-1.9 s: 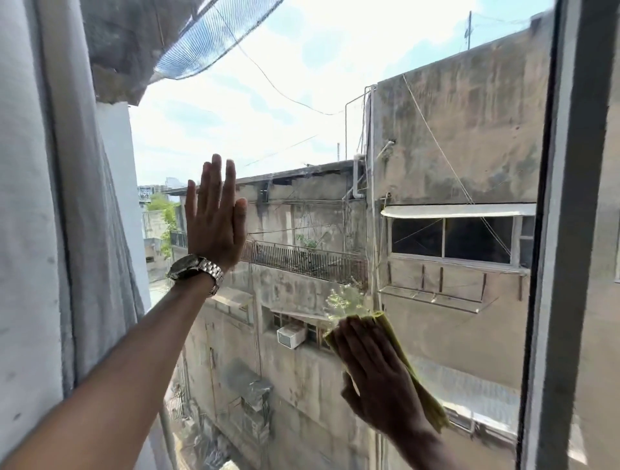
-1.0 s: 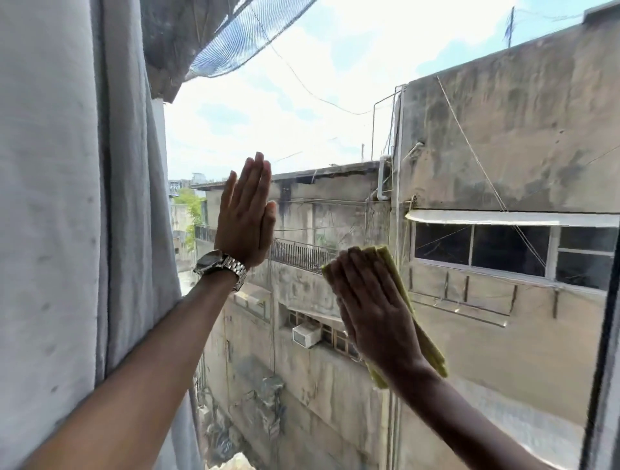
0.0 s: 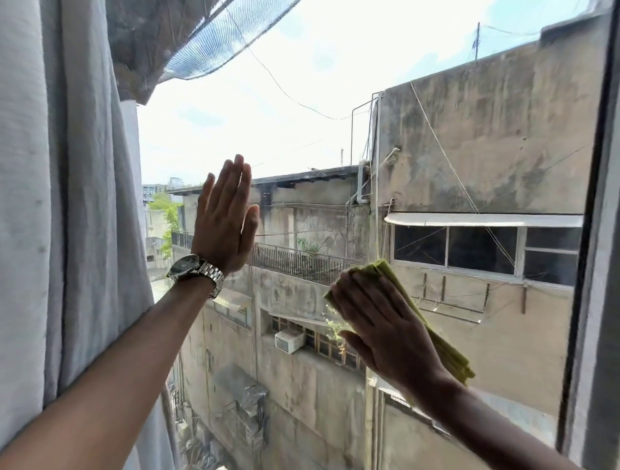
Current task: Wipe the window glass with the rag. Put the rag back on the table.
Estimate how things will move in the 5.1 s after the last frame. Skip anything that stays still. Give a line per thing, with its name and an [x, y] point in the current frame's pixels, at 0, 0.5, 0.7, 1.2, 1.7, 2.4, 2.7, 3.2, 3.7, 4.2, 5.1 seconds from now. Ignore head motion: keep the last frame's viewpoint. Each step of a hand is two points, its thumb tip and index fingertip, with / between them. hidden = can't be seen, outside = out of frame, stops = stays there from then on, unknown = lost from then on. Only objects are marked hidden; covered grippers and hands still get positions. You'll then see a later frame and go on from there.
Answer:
green folded rag: [400, 328] [437, 182] [416, 149] [465, 361] [421, 157] [444, 359] [507, 255] [339, 168] [383, 322] [421, 381] outside
left hand: [251, 205]/[242, 166] [263, 207]/[244, 169] [269, 220]/[251, 183] [265, 220]/[251, 184] [262, 223]/[251, 187] [258, 225]/[241, 186] [258, 224]/[241, 187] [259, 225]/[243, 187] [236, 223]/[219, 190] [241, 220]/[220, 187] unknown
right hand: [344, 324]/[340, 283] [383, 166]/[393, 117] [367, 129]/[382, 82] [408, 351]/[418, 301] [389, 123]/[408, 75] [390, 362]/[364, 331] [446, 239]/[443, 194] [292, 149]/[302, 105] [332, 344]/[302, 306] [370, 383]/[353, 362] outside

